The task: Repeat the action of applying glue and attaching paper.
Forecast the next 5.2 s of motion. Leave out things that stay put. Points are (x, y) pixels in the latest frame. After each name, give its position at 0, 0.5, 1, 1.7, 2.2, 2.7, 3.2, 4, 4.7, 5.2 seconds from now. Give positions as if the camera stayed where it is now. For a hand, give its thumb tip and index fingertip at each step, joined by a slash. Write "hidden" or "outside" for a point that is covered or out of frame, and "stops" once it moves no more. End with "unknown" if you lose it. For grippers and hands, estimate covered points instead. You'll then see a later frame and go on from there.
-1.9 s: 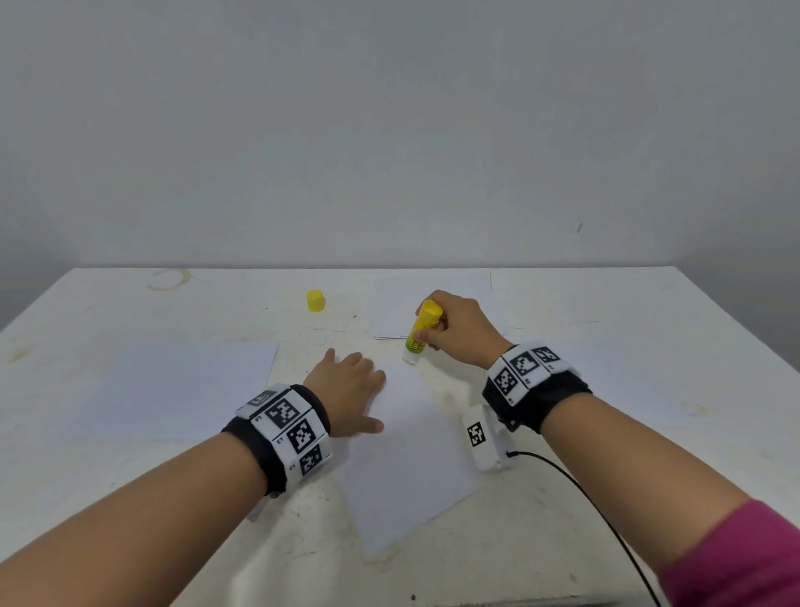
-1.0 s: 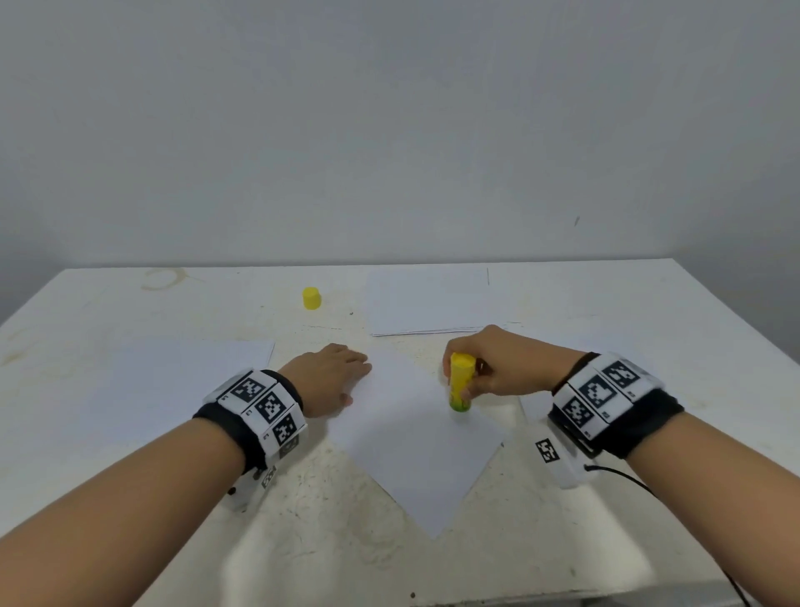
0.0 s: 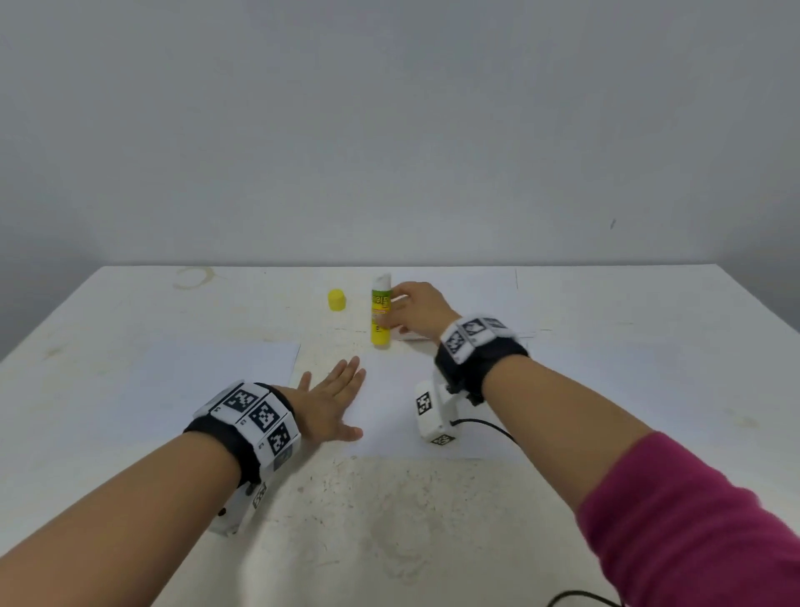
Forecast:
yellow glue stick: (381, 312) (343, 308) stops
white paper sheet: (638, 390) (638, 390) (638, 390) (638, 390) (653, 387) (549, 388) (460, 389) stops
left hand: (362, 433)/(361, 371) (364, 437)/(362, 371) (361, 433)/(360, 372) (381, 449)/(361, 367) (377, 451)/(363, 368) (386, 458)/(360, 366) (383, 446)/(363, 369) stops
right hand: (374, 321)/(381, 304) (343, 311)/(349, 294) (401, 323)/(414, 291) (557, 421)/(578, 346) (566, 389)/(574, 346) (446, 355)/(464, 344) (375, 372)/(401, 365) (379, 379)/(402, 369) stops

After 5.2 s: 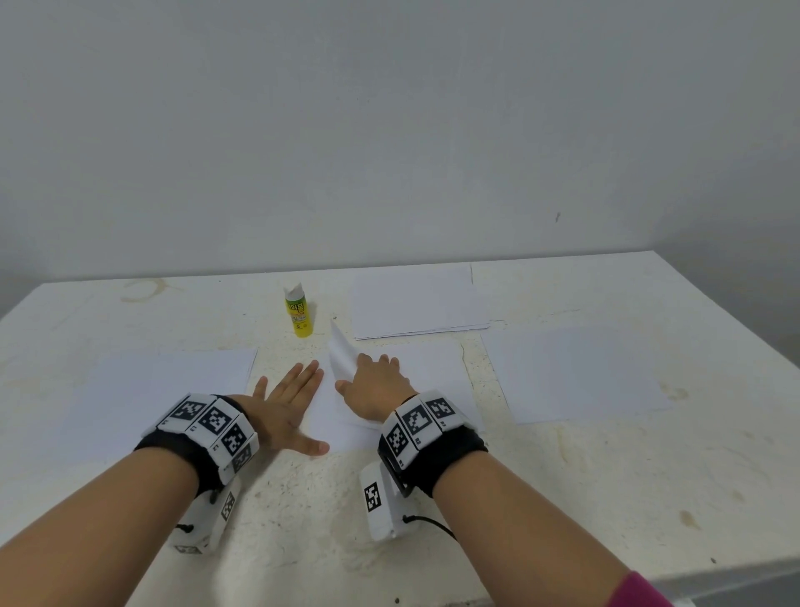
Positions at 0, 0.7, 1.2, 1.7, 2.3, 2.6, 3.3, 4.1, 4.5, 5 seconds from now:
white paper sheet: (409, 384) (410, 384) (408, 386) (406, 384) (394, 396) (390, 397) (390, 397) (390, 397) (390, 397) (384, 427)
left hand: (338, 444)/(320, 368) (337, 444)/(321, 368) (337, 444)/(320, 370) (336, 442)/(315, 367) (328, 459)/(304, 370) (320, 452)/(306, 369) (345, 428)/(308, 355) (328, 452)/(322, 363) (327, 458)/(324, 364) (359, 412)/(363, 392)
right hand: (339, 379)/(363, 363) (340, 383)/(366, 370) (337, 385)/(366, 367) (330, 384)/(356, 363) (343, 398)/(355, 373) (335, 423)/(356, 370) (325, 449)/(358, 362) (350, 434)/(358, 357) (420, 427)/(437, 345) (418, 391)/(424, 376)

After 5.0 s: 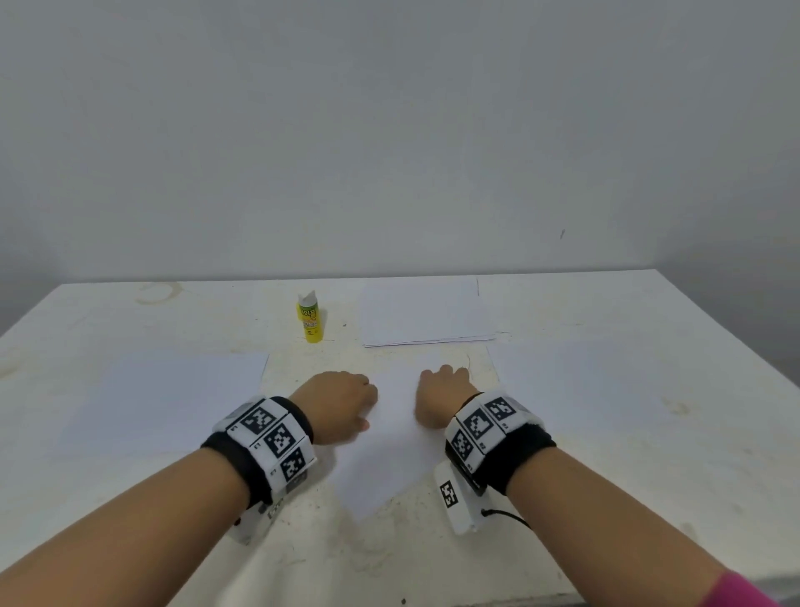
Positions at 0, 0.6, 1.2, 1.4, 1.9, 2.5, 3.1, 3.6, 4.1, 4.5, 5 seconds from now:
white paper sheet: (391, 432) (397, 440) (397, 439) (386, 429) (387, 412) (392, 412) (383, 448) (383, 441) (395, 444) (396, 411) (397, 409)
left hand: (368, 416)/(371, 397) (369, 473)/(349, 372) (369, 429)/(331, 402) (337, 409)/(336, 393) (341, 435)/(336, 375) (343, 443)/(337, 373) (362, 422)/(364, 412) (372, 450)/(350, 365) (364, 402)/(328, 394) (347, 452)/(335, 365) (338, 463)/(332, 369)
right hand: (426, 397)/(432, 384) (365, 440)/(359, 369) (396, 419)/(416, 368) (393, 410)/(394, 392) (363, 422)/(356, 367) (433, 430)/(444, 372) (391, 411)/(406, 385) (369, 417)/(362, 366) (412, 398)/(417, 367) (363, 411)/(352, 376) (447, 427)/(449, 359)

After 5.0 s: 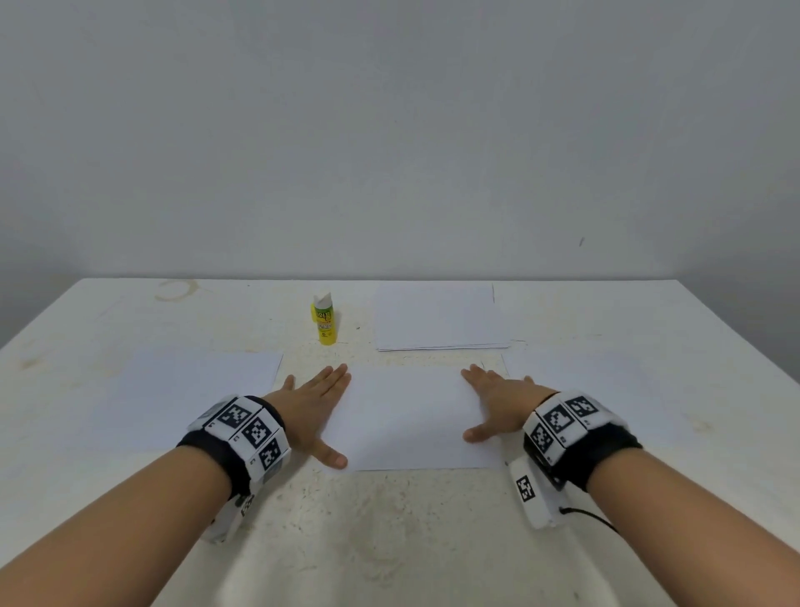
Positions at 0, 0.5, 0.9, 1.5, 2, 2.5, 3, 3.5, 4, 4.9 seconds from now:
white paper sheet: (412, 415) (412, 415) (412, 414) (443, 312) (434, 313) (434, 315) stops
left hand: (350, 469)/(345, 372) (332, 479)/(337, 368) (338, 485)/(337, 368) (344, 474)/(336, 365) (341, 474)/(336, 365) (343, 473)/(336, 365) (341, 475)/(337, 365) (336, 476)/(331, 364) (353, 462)/(331, 371) (259, 410)/(235, 376)
right hand: (459, 436)/(463, 366) (462, 437)/(470, 356) (464, 403)/(471, 347) (511, 316)/(488, 295) (495, 312)/(473, 307) (482, 334)/(473, 320) (480, 312)/(488, 305) (488, 449)/(528, 372) (498, 478)/(529, 373) (500, 479)/(528, 374)

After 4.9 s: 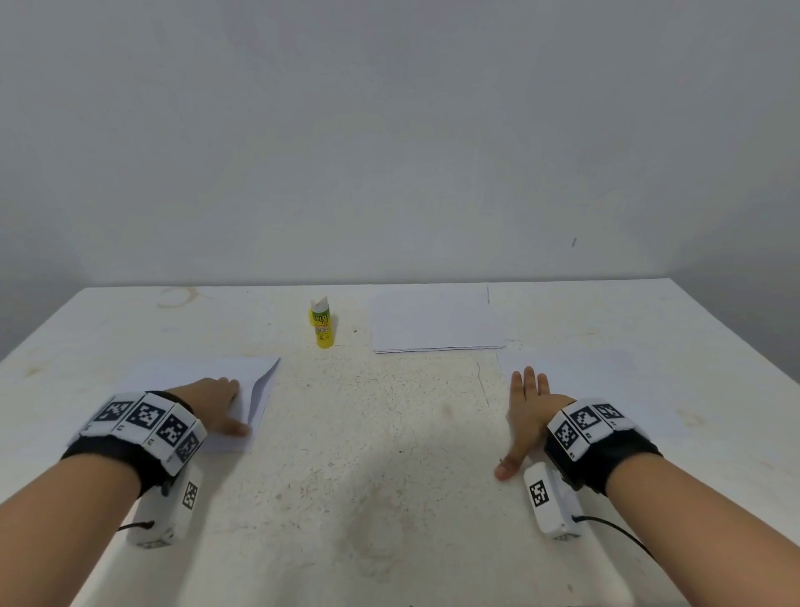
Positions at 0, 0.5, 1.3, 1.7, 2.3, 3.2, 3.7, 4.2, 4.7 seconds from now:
white paper sheet: (185, 399) (187, 398) (186, 400) (186, 400) (184, 396) (299, 410) (355, 414) (363, 412) (369, 417)
left hand: (259, 413)/(235, 380) (260, 423)/(235, 378) (253, 416)/(238, 383) (248, 428)/(230, 410) (228, 389)/(211, 408) (369, 395)/(367, 395) (388, 426)/(427, 412) (380, 447)/(387, 390) (380, 456)/(383, 391)
right hand: (496, 477)/(522, 373) (495, 478)/(522, 372) (495, 478)/(523, 374) (495, 478)/(523, 373) (494, 478)/(522, 373) (494, 477)/(522, 370) (473, 396)/(521, 373) (430, 337)/(433, 335) (318, 325)/(326, 311)

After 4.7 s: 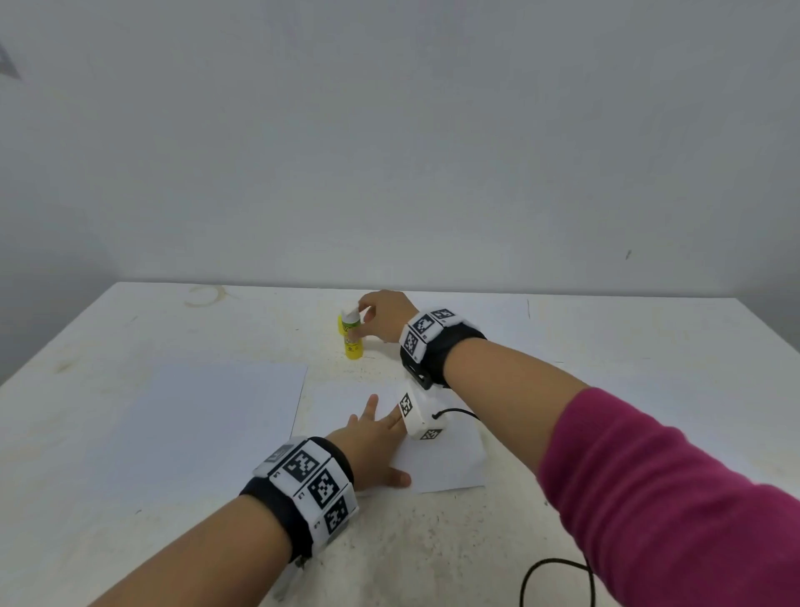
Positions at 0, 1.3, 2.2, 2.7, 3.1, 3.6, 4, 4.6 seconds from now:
yellow glue stick: (352, 334) (490, 419) (483, 368) (429, 368) (497, 425) (540, 402) (496, 370) (495, 399)
white paper sheet: (394, 437) (394, 437) (433, 479) (442, 471) (450, 468) (431, 462) stops
left hand: (410, 485)/(414, 411) (428, 464)/(420, 409) (415, 485)/(409, 421) (422, 484)/(408, 425) (419, 464)/(426, 405) (423, 474)/(400, 402) (430, 471)/(432, 419) (407, 437)/(433, 413)
right hand: (348, 336)/(357, 321) (483, 430)/(480, 412) (475, 368)/(481, 350) (424, 378)/(422, 356) (492, 440)/(484, 415) (534, 413)/(531, 389) (490, 375)/(489, 354) (489, 411)/(482, 386)

